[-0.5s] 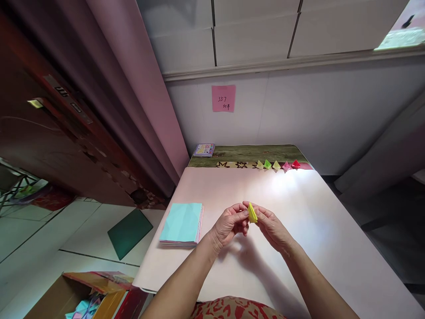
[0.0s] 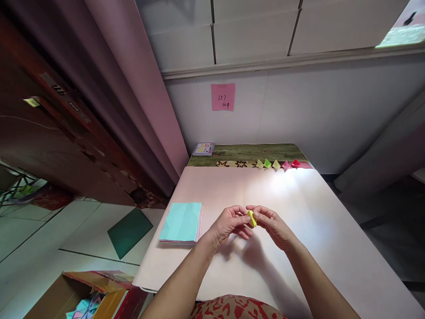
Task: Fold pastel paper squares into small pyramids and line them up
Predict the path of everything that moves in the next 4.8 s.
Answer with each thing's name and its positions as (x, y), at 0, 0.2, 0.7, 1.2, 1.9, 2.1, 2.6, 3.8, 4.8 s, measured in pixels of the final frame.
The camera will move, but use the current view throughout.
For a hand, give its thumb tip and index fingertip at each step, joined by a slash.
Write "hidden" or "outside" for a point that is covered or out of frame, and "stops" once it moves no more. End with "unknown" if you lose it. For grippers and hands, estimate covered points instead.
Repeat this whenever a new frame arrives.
yellow folded paper pyramid: (252, 219) (249, 216) (249, 212) (244, 213) (251, 209) (250, 208) (250, 213) (249, 212) (242, 215)
left hand: (252, 218)/(250, 219) (251, 214)/(244, 214) (254, 216)/(249, 215) (242, 209)/(240, 214) (251, 215)/(250, 210) (251, 213)/(249, 212) (251, 209)/(246, 202) (245, 213)/(250, 210) (236, 209)/(234, 202)
right hand: (255, 214)/(255, 220) (252, 214)/(253, 217) (253, 211)/(254, 215) (254, 215)/(251, 204) (253, 214)/(254, 213) (253, 215)/(253, 213) (252, 210)/(258, 203) (253, 214)/(250, 209) (251, 218)/(252, 206)

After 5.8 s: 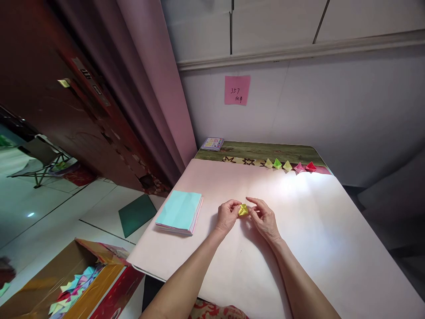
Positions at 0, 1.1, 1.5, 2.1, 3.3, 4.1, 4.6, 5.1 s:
left hand: (240, 207)/(242, 206) (236, 213)/(239, 214) (235, 217)/(243, 218) (234, 220)/(240, 220) (240, 216)/(243, 217) stops
right hand: (250, 209)/(247, 201) (253, 215)/(249, 212) (253, 217)/(247, 217) (254, 219)/(248, 219) (251, 217)/(251, 221) stops

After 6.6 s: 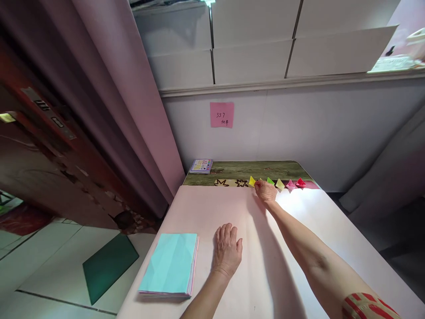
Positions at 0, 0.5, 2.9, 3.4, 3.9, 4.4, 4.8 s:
light blue paper square: (169, 262) (169, 262) (177, 256) (174, 262) (228, 234) (264, 247) (251, 229)
left hand: (238, 240)/(239, 231) (237, 240)/(239, 231) (179, 262)/(170, 275) (177, 259)/(169, 278) (222, 258)/(230, 249) (246, 238)/(240, 231) (243, 242)/(240, 235)
right hand: (256, 184)/(255, 185) (273, 206)/(271, 209) (279, 234)/(277, 232) (279, 233)/(277, 232) (280, 237)/(263, 233) (272, 244)/(265, 238) (274, 243)/(265, 228)

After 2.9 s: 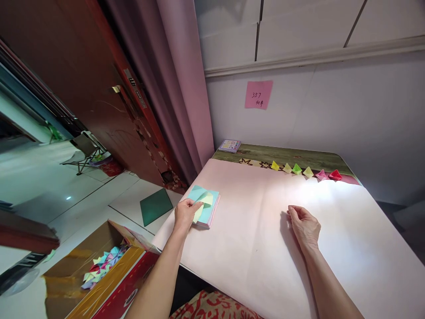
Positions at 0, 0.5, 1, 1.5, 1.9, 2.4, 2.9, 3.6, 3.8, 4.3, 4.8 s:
light blue paper square: (201, 198) (199, 201) (242, 187) (272, 210) (263, 196) (279, 199) (272, 201) (260, 201) (260, 201) (266, 202) (266, 209)
left hand: (203, 202)/(195, 208) (201, 199)/(195, 209) (234, 200)/(242, 197) (257, 197)/(253, 195) (254, 202)/(253, 198) (259, 197)/(267, 201) (268, 200)/(266, 202) (268, 204)/(266, 205) (265, 203)/(269, 207) (272, 212)/(272, 214) (259, 202)/(260, 200)
right hand: (291, 208)/(289, 209) (291, 209)/(289, 209) (290, 204)/(274, 202) (280, 209)/(276, 206) (283, 209)/(278, 199) (286, 202)/(286, 205) (285, 202)/(282, 204) (275, 213)/(275, 210) (274, 210)/(277, 214) (275, 208)/(273, 210) (273, 212)/(273, 218)

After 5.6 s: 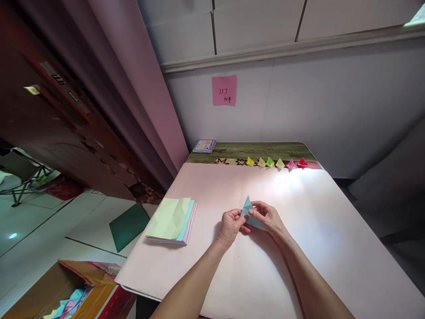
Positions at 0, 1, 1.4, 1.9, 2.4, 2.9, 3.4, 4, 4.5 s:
light blue paper square: (250, 214) (245, 207) (244, 207) (246, 207) (244, 207) (247, 208) (253, 209) (249, 206) (250, 205)
left hand: (249, 215)/(250, 218) (242, 211)/(243, 210) (244, 212)/(244, 211) (243, 211)/(244, 211) (240, 209)/(243, 210) (242, 207)/(246, 205) (250, 219)/(254, 217) (248, 213)/(251, 221) (252, 214)/(255, 221)
right hand: (249, 212)/(249, 209) (250, 213)/(249, 203) (249, 216)/(245, 206) (246, 222)/(245, 214) (245, 225)/(242, 213) (246, 225)/(244, 217) (252, 218)/(249, 218) (256, 205)/(258, 196) (253, 208)/(252, 212)

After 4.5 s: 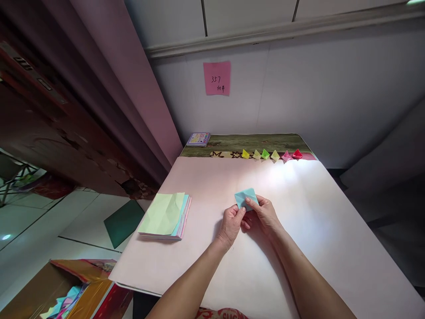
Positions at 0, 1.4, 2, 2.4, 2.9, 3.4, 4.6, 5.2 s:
light blue paper square: (246, 198) (242, 200) (243, 202) (238, 200) (237, 203) (234, 205) (241, 218) (242, 211)
left hand: (248, 207)/(250, 214) (243, 208)/(243, 204) (242, 205)/(244, 206) (229, 200)/(235, 201) (238, 208)/(235, 200) (239, 207)/(235, 204) (239, 205)/(235, 217) (238, 207)/(240, 214)
right hand: (249, 201)/(248, 205) (246, 205)/(246, 189) (246, 207)/(243, 204) (240, 213)/(236, 207) (242, 208)/(240, 199) (241, 208)/(240, 206) (242, 209)/(244, 213) (245, 204)/(244, 211)

